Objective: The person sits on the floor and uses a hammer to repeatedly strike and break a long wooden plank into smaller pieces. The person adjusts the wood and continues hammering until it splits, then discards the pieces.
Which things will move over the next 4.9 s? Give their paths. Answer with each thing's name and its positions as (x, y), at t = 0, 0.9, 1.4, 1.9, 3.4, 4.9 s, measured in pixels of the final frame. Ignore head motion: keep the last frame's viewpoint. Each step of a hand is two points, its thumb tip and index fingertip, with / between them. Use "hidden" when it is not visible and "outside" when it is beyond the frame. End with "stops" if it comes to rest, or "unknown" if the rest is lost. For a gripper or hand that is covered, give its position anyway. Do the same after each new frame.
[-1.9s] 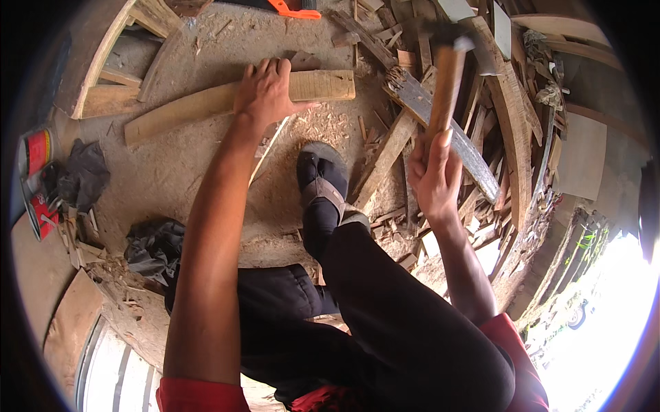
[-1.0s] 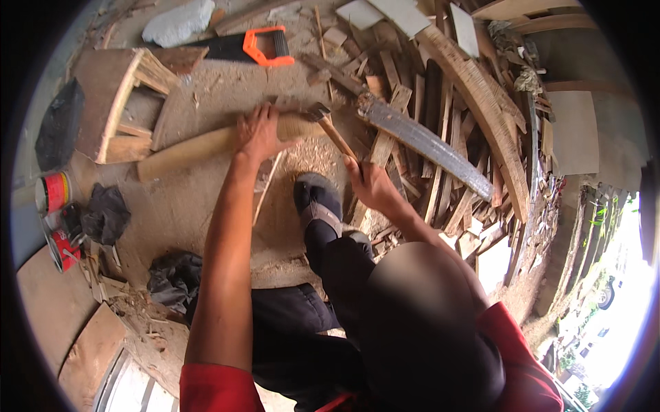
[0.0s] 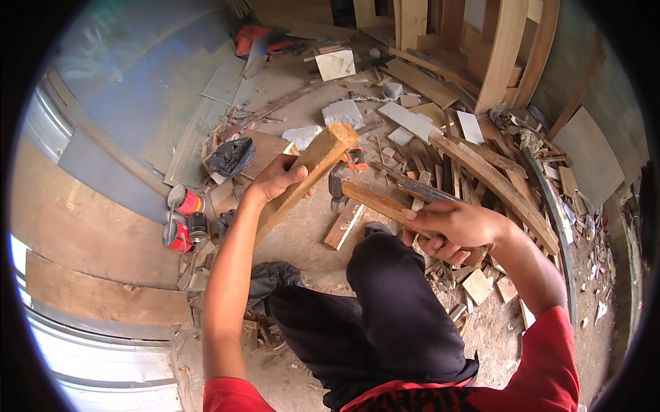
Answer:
claw hammer with wooden handle: (387, 207) (453, 256) (427, 211) (399, 206) (416, 215) (366, 140)
long pale wooden plank: (303, 179) (345, 172) (347, 164) (338, 173) (319, 184) (312, 151)
thin metal nail: hidden hidden (403, 117) (382, 125) (376, 150) (307, 43)
left hand: (304, 172)/(312, 171) (324, 225)/(315, 209) (325, 232)/(315, 221) (320, 232)/(309, 232) (282, 241)/(269, 241) (326, 191)/(327, 199)
right hand: (409, 214)/(415, 246) (469, 242)/(474, 272) (452, 210)/(455, 242) (412, 201)/(415, 229) (427, 216)/(439, 238) (388, 168)/(402, 193)

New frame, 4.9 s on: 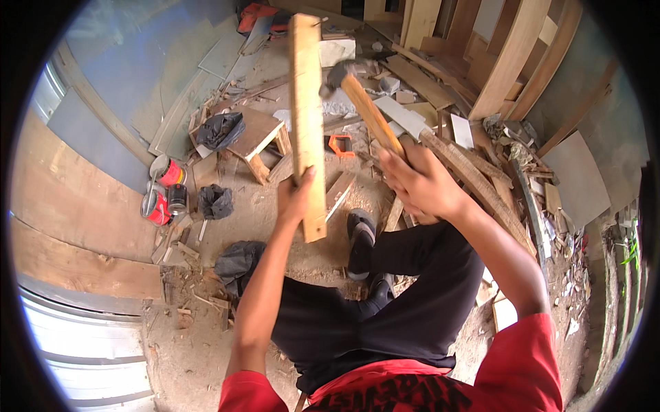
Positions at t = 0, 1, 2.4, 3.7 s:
claw hammer with wooden handle: (373, 118) (390, 240) (397, 224) (393, 233)
long pale wooden plank: (307, 129) (317, 180) (337, 228) (349, 210)
left hand: (316, 171)/(316, 180) (324, 191)/(336, 195) (344, 242)/(328, 236) (335, 198)/(335, 188)
right hand: (385, 154)/(397, 180) (361, 246)/(377, 261) (391, 242)/(398, 243) (415, 167)/(421, 168)

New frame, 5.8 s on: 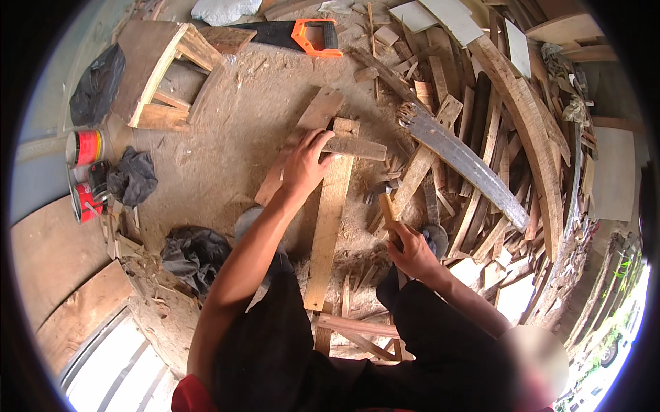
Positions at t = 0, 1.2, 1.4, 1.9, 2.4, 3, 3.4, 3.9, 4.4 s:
claw hammer with wooden handle: (392, 225) (368, 108) (371, 113) (366, 123) (366, 118) (366, 136) (394, 161) (415, 170) (387, 145)
short wooden block: (354, 148) (344, 126) (362, 145) (365, 151) (356, 155) stops
left hand: (336, 155)/(332, 131) (339, 153)/(343, 134) (340, 156)/(343, 136) (343, 155)/(346, 136) (351, 218)/(351, 188) (349, 223)/(357, 197) (350, 225)/(356, 194) (354, 227)/(338, 180) (357, 226)/(338, 175)
right hand: (389, 246)/(392, 222) (361, 74)/(367, 89) (373, 72)/(373, 87) (434, 54)/(396, 76) (400, 47)/(380, 57) (408, 61)/(403, 91) (467, 116)/(455, 143) (458, 136)/(451, 158) (422, 150)/(440, 158)

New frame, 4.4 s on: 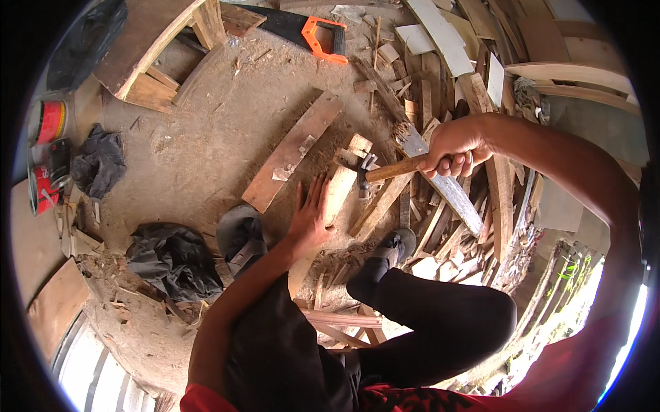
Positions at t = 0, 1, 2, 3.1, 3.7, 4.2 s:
claw hammer with wooden handle: (404, 167) (406, 201) (386, 219) (384, 223) (371, 216) (375, 219)
long pale wooden plank: (328, 208) (331, 212) (319, 221) stops
thin metal nail: hidden hidden (343, 172) (338, 188) (294, 181) hidden
left hand: (335, 228)/(325, 179) (337, 233)/(330, 186) (312, 200)/(301, 167) (335, 200)/(332, 194) (301, 191)/(300, 190) (215, 203)/(224, 202)
right hand: (422, 171)/(436, 180) (419, 219)/(434, 234) (407, 249)/(414, 247) (383, 255)/(386, 259) (363, 229)/(366, 230) (363, 232)/(368, 228)

